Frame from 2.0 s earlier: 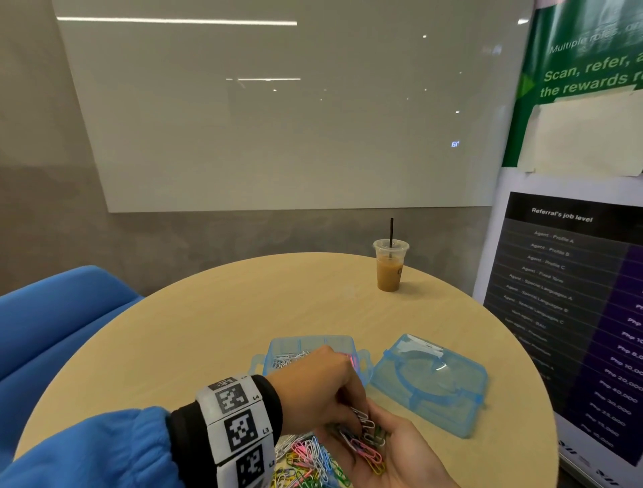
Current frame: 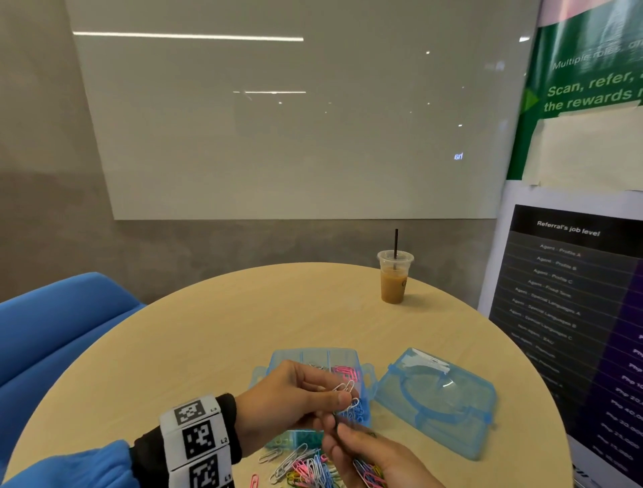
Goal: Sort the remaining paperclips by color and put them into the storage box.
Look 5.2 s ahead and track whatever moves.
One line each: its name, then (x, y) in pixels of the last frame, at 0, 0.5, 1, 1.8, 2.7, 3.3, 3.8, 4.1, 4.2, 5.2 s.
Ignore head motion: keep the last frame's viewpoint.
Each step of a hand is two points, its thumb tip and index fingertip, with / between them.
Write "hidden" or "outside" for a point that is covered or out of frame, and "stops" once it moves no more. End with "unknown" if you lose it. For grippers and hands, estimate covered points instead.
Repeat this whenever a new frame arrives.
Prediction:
bunch of mixed-color paperclips: (369, 473) (363, 472) (378, 470) (377, 458) (369, 467) (370, 472) (373, 472) (377, 471) (387, 461) (395, 446)
few white paperclips: (347, 392) (326, 360) hidden hidden hidden hidden hidden hidden hidden hidden
left hand: (352, 397)/(358, 397) (331, 365)/(334, 367) (316, 345)/(314, 338) (345, 426)/(346, 428) (377, 442)/(381, 430) (372, 440)/(381, 434) (384, 455)/(386, 451) (373, 396)/(367, 390) (351, 369)/(343, 364) (362, 380)/(362, 384)
right hand: (343, 412)/(329, 409) (324, 464)/(312, 474) (364, 403)/(326, 430) (393, 381)/(328, 421) (389, 388)/(325, 416) (387, 385)/(326, 413) (392, 389)/(327, 417) (392, 392)/(328, 431) (399, 391)/(342, 421) (407, 381)/(350, 401)

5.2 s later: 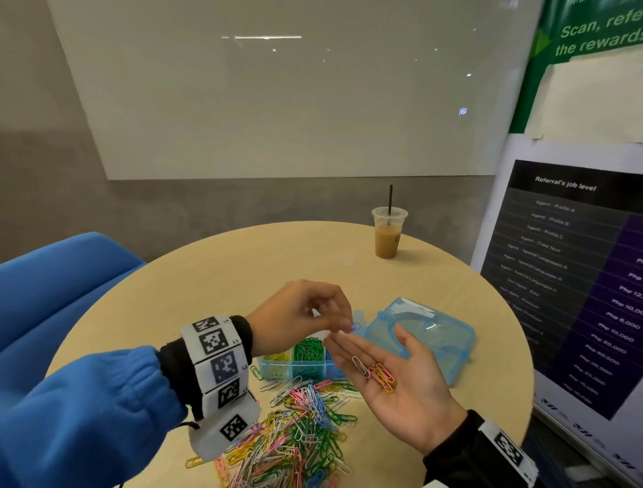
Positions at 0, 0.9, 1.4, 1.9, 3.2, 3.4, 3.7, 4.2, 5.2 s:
bunch of mixed-color paperclips: (378, 374) (390, 373) (386, 370) (385, 373) (300, 350) (298, 346) (295, 340) (284, 341) (282, 357)
left hand: (349, 320)/(348, 323) (354, 328)/(352, 331) (380, 358)/(391, 349) (378, 369)/(380, 362) (300, 340)/(301, 361) (293, 331)/(295, 353) (288, 332)/(294, 344) (282, 328)/(289, 344) (264, 315)/(315, 341)
right hand: (391, 321)/(339, 338) (401, 321)/(354, 336) (406, 317)/(349, 329) (408, 321)/(340, 332) (305, 345)/(304, 346) (292, 335)/(291, 336) (300, 320)/(295, 321) (292, 317)/(286, 315) (281, 340)/(273, 339)

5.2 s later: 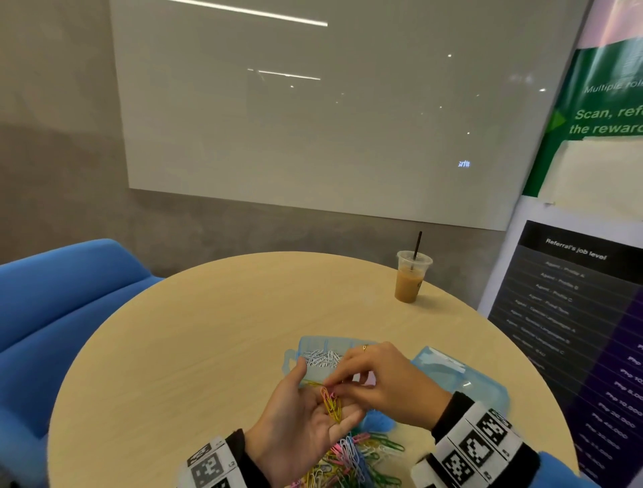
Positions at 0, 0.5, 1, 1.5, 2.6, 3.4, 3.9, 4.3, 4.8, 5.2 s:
bunch of mixed-color paperclips: (331, 405) (328, 408) (335, 422) (329, 404) hidden hidden hidden hidden hidden hidden
bunch of pink, blue and white paperclips: hidden hidden hidden hidden hidden (339, 447) (356, 409) (341, 418) (330, 427) (321, 428)
left hand: (311, 355)/(368, 390) (309, 359)/(359, 399) (308, 362)/(363, 394) (313, 366)/(363, 397) (336, 335)/(330, 337) (342, 468)/(326, 470) (339, 389)/(346, 410) (330, 381)/(378, 401) (321, 385)/(370, 395) (311, 390)/(357, 398)
right hand: (330, 385)/(320, 383) (369, 348)/(366, 336) (325, 405)/(320, 400) (334, 372)/(334, 366) (379, 353)/(382, 350) (345, 453)/(363, 451) (352, 416)/(364, 417) (332, 419)/(337, 407) (329, 437)/(332, 425) (324, 409)/(332, 414)

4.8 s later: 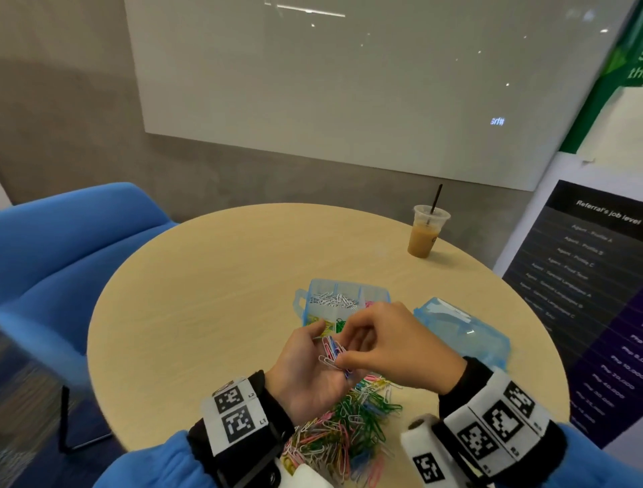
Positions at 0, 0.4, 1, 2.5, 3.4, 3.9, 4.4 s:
bunch of pink, blue and white paperclips: (335, 354) (327, 356) (318, 346) (317, 344) (317, 345) (319, 350) (310, 335)
left hand: (328, 319)/(375, 329) (319, 324)/(362, 334) (312, 312)/(353, 319) (305, 316)/(345, 323) (300, 312)/(344, 330) (304, 311)/(352, 331) (292, 296)/(344, 315)
right hand: (333, 362)/(337, 352) (330, 335)/(337, 342) (322, 314)/(325, 320) (312, 304)/(315, 312) (329, 308)/(321, 307) (315, 316)/(317, 318) (319, 328)/(323, 326)

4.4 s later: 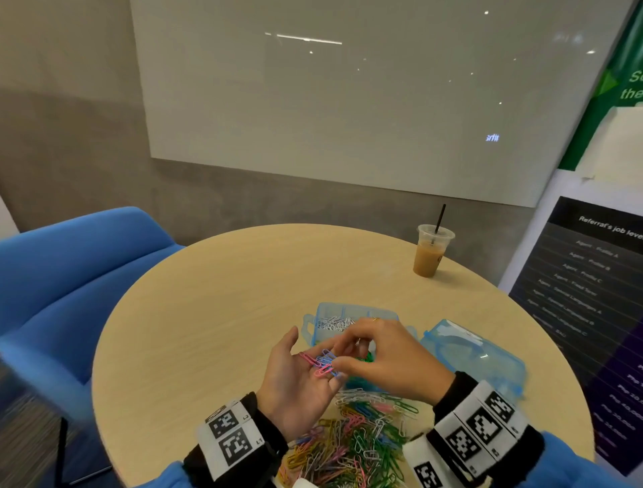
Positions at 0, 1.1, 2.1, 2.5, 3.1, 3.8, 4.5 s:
bunch of pink, blue and white paperclips: (321, 364) (317, 374) (318, 377) (314, 373) (320, 375) (312, 374) (325, 370)
right hand: (331, 358)/(335, 355) (325, 356)/(327, 361) (329, 367)/(334, 367) (316, 374)/(321, 377) (325, 366)/(326, 374) (313, 377)/(314, 375) (338, 368)/(328, 351)

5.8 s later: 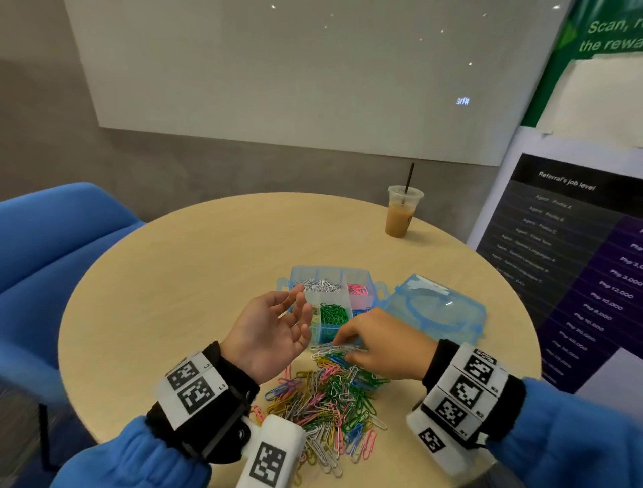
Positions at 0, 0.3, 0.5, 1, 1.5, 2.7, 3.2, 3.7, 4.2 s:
few white paperclips: hidden hidden hidden (321, 357) (340, 325) (314, 295) hidden hidden hidden
left hand: (295, 296)/(307, 288) (292, 294)/(301, 285) (286, 284)/(301, 277) (302, 320)/(307, 304) (304, 327)/(315, 302) (292, 305)/(284, 319) (288, 326)/(288, 326) (290, 346)/(302, 352) (290, 340)/(302, 343)
right hand: (341, 351)/(330, 339) (330, 336)/(318, 333) (316, 351)/(311, 340) (317, 358)/(319, 353) (326, 314)/(326, 315) (306, 287)/(309, 286) (323, 278)/(320, 281) (359, 374)/(345, 350) (336, 383)/(337, 375)

